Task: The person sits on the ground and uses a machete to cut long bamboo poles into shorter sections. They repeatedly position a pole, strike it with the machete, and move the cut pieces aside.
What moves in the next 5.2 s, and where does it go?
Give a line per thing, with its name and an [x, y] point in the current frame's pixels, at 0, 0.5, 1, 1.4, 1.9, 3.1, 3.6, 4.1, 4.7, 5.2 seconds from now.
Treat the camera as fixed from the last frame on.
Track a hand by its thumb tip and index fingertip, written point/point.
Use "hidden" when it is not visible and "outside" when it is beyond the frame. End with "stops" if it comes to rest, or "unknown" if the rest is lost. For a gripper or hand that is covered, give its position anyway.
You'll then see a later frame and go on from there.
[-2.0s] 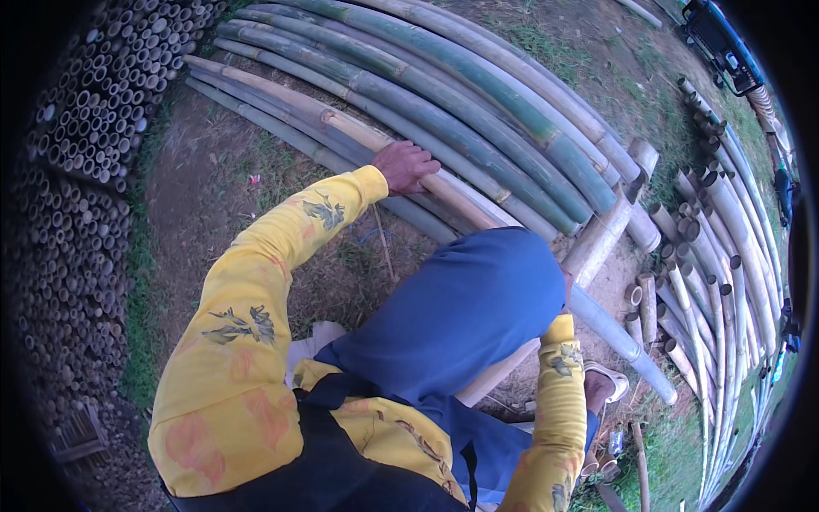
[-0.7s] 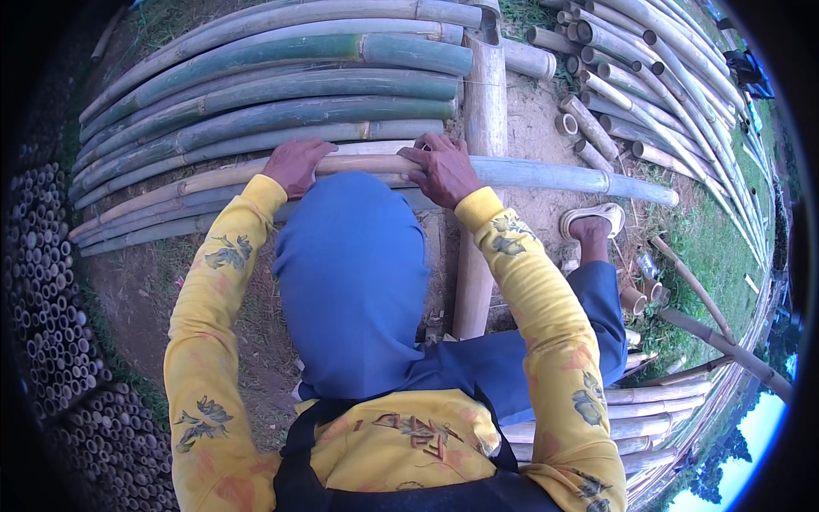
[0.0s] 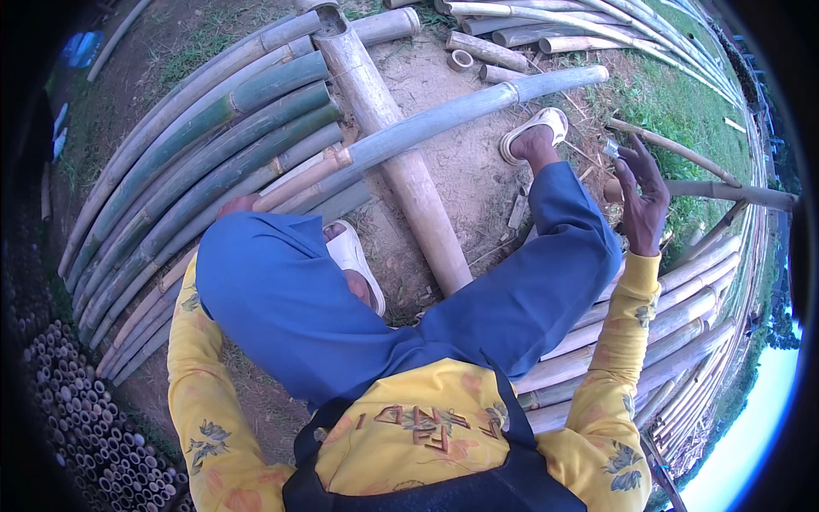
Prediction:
hand saw: hidden [556, 190] [519, 246] [567, 253] [654, 268] [483, 207] [474, 180] [466, 158] [451, 132] [450, 128]
thin tan split bamboo stick: [189, 260] [268, 171] [273, 155] [285, 160] [279, 166] [268, 189] [267, 187] [262, 188] [242, 242] [234, 261]
long grey bamboo pole: [271, 210] [335, 169] [344, 162] [341, 162] [334, 171] [333, 168] [331, 166] [333, 165] [272, 197] [272, 197]
left hand: [266, 215]/[256, 192] [297, 186]/[288, 158] [301, 175]/[293, 150] [307, 178]/[296, 140] [320, 181]/[311, 144] [321, 188]/[317, 153] [319, 185]/[316, 149] [320, 185]/[317, 149] [315, 213]/[312, 188] [293, 233]/[293, 207]
right hand: [619, 161]/[630, 136] [508, 293]/[518, 290] [488, 296]/[497, 294] [496, 310]/[503, 311] [610, 363]/[615, 352] [489, 260]/[498, 252] [492, 247]/[494, 230] [485, 227]/[489, 217] [469, 192]/[472, 182] [474, 191]/[476, 181]

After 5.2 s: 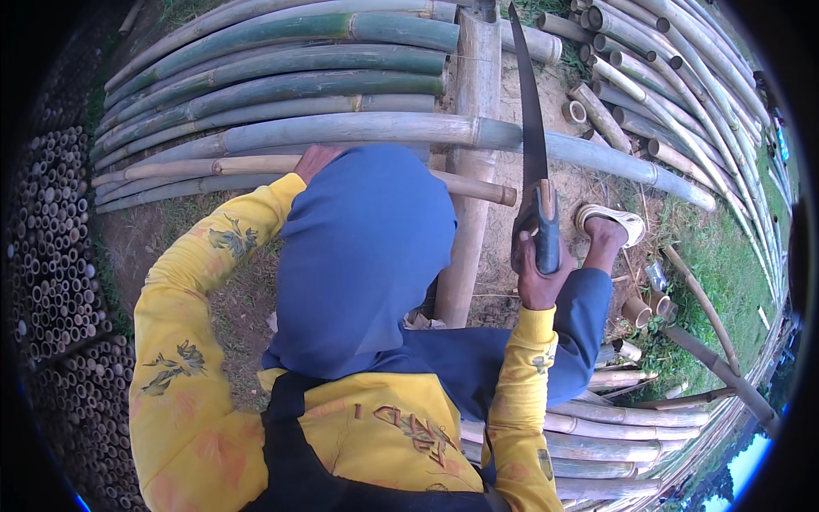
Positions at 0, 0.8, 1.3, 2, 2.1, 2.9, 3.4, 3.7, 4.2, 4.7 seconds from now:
hand saw: [536, 166] [535, 160] [539, 166] [528, 170] [526, 168] [513, 276] [512, 277] [528, 177] [513, 298] [512, 293]
thin tan split bamboo stick: [269, 164] [214, 198] stops
long grey bamboo pole: [320, 128] [307, 131] [305, 120] [386, 117] stops
left hand: [338, 170]/[352, 148] [347, 141]/[359, 99] [336, 137]/[360, 102] [416, 146]/[420, 113] [414, 143]/[417, 114] [414, 142]/[415, 117] [418, 141]/[420, 114] [418, 139]/[420, 111] [411, 140]/[413, 112] [410, 141]/[415, 111]
right hand: [523, 235]/[530, 227] [528, 233]/[532, 230] [528, 235]/[533, 234] [502, 237]/[512, 232] [498, 246]/[509, 238] [488, 346]/[500, 333] [487, 345]/[499, 331] [508, 249]/[523, 249] [488, 367]/[498, 360] [488, 357]/[497, 348]

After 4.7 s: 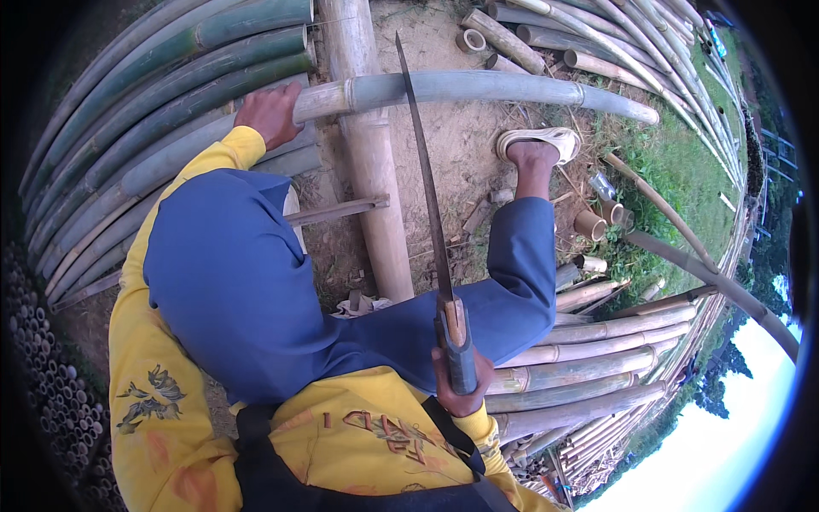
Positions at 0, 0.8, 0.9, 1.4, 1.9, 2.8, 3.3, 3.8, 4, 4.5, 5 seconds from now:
hand saw: [440, 256] [430, 164] [440, 237] [427, 175] [426, 171] [435, 158] [435, 157] [443, 271] [444, 166] [449, 263] [447, 271]
long grey bamboo pole: [250, 118] [254, 120] [252, 123] [256, 139] [258, 135] [261, 131] [255, 109] [250, 108] [260, 103] [253, 105] [250, 102]
left hand: [297, 124]/[294, 91] [301, 126]/[302, 92] [299, 130]/[299, 97] [304, 150]/[301, 117] [304, 145]/[301, 112] [308, 144]/[306, 109] [301, 125]/[304, 95] [296, 123]/[297, 94] [305, 116]/[306, 86] [296, 121]/[297, 91] [294, 122]/[297, 90]
right hand: [434, 330]/[440, 319] [423, 256]/[433, 250] [432, 312]/[439, 302] [420, 257]/[431, 247] [413, 249]/[424, 236] [428, 239]/[435, 227] [420, 234]/[427, 232] [439, 360]/[447, 343] [434, 253]/[439, 245] [443, 338]/[451, 321] [443, 357]/[450, 341]

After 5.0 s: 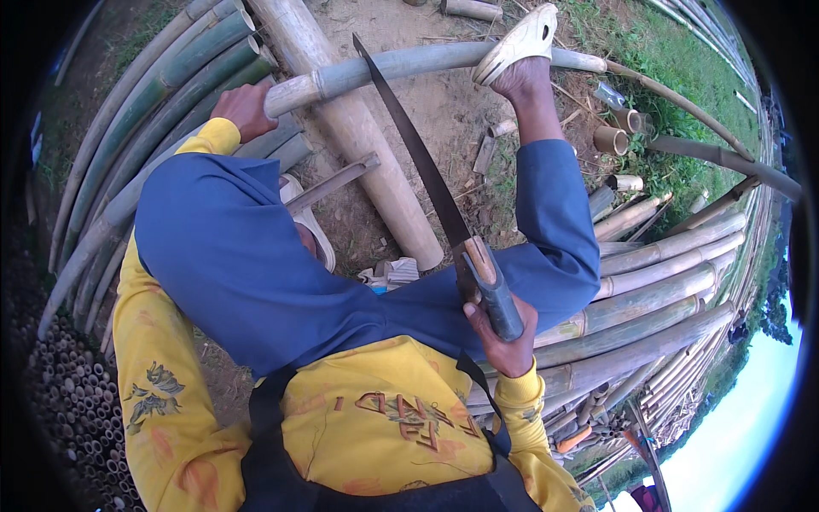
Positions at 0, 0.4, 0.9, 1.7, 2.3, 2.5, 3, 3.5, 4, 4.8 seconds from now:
hand saw: [448, 211] [401, 115] [400, 98] [450, 207] [434, 179] [395, 86] [397, 85] [394, 86] [427, 147] [412, 129]
long grey bamboo pole: [227, 118] [230, 114] [235, 110] [226, 118] [233, 118] [234, 109] [237, 111] [243, 118] [244, 128] [241, 127]
left hand: [271, 121]/[266, 94] [277, 118]/[270, 92] [279, 116]/[273, 90] [273, 120]/[267, 95] [277, 122]/[269, 99] [282, 115]/[274, 92] [283, 117]/[277, 90] [286, 122]/[283, 89] [287, 128]/[284, 95] [286, 128]/[282, 101]
right hand: [466, 306]/[471, 286] [416, 203]/[424, 193] [418, 170]/[428, 170] [466, 284]/[468, 260] [450, 249]/[454, 230] [413, 163]/[424, 161] [412, 156]/[426, 159] [416, 167]/[429, 166] [447, 223]/[451, 213] [429, 203]/[438, 205]

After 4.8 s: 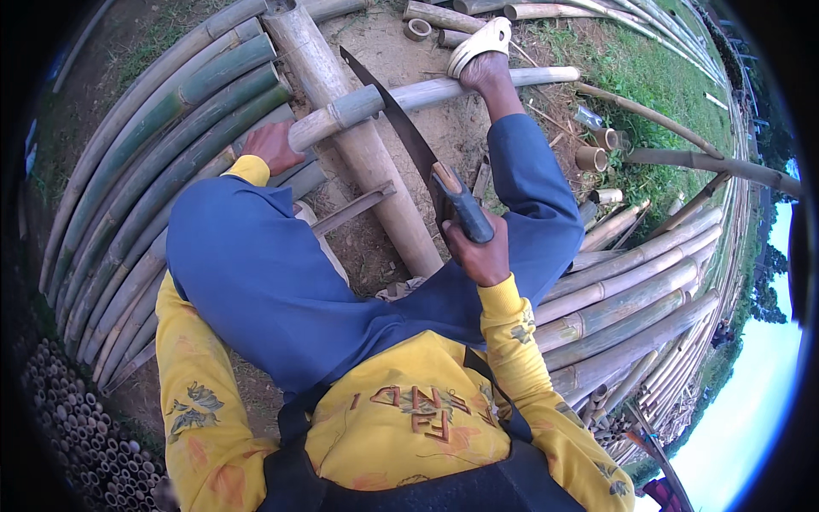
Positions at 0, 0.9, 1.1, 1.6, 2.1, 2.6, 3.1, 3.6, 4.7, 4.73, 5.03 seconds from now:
hand saw: [425, 160] [511, 187] [452, 186] [424, 162] [411, 153] [439, 185] [429, 200] [419, 140] [415, 175] [411, 165] [421, 180]
right hand: [443, 226]/[450, 227] [529, 281]/[532, 295] [468, 250]/[475, 264] [431, 218]/[439, 227] [416, 204]/[426, 216] [444, 242]/[452, 251] [439, 266]/[449, 274] [425, 194]/[430, 203] [425, 236]/[431, 241] [420, 222]/[427, 228] [439, 237]/[444, 241]

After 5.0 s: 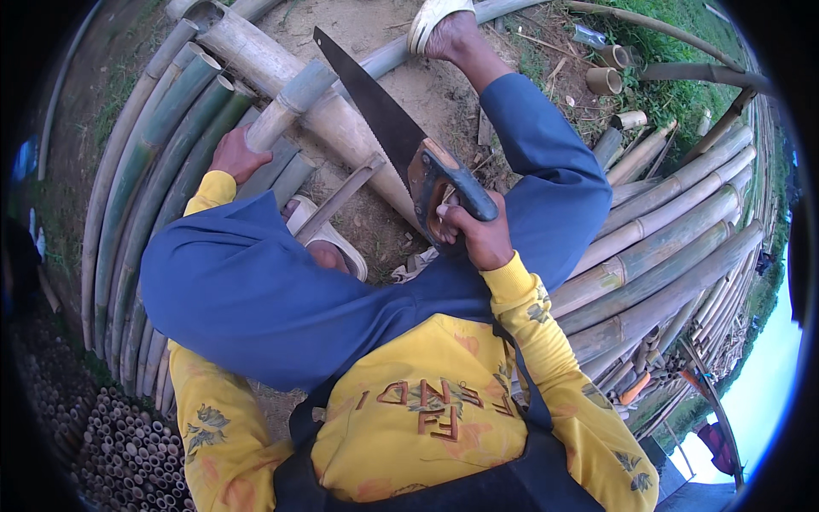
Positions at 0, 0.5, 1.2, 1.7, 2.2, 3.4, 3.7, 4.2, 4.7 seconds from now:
hand saw: [402, 143] [384, 106] [440, 117] [672, 214] hidden hidden hidden hidden hidden
long grey bamboo pole: [228, 166] [232, 161] [223, 169] [221, 175] [177, 275] [183, 259] [177, 282] [165, 255] [180, 213]
short grey bamboo section: [448, 24] [448, 24] [448, 24] [448, 24] [448, 24] [448, 24] [448, 24] [448, 24] [463, 34]
left hand: [268, 153]/[261, 130] [269, 147]/[261, 125] [260, 156]/[253, 135] [258, 150]/[234, 112] [224, 236]/[195, 234] [197, 232]/[211, 234] [186, 252]/[206, 257] [170, 285]/[172, 291] [169, 326]/[167, 284]
right hand: [437, 202]/[443, 206] [419, 166]/[427, 175] [471, 191]/[483, 196] [665, 301]/[664, 301] [531, 251]/[546, 238] [353, 47]/[365, 56] [334, 74]/[343, 84] [265, 92]/[272, 82] [413, 45]/[437, 71]

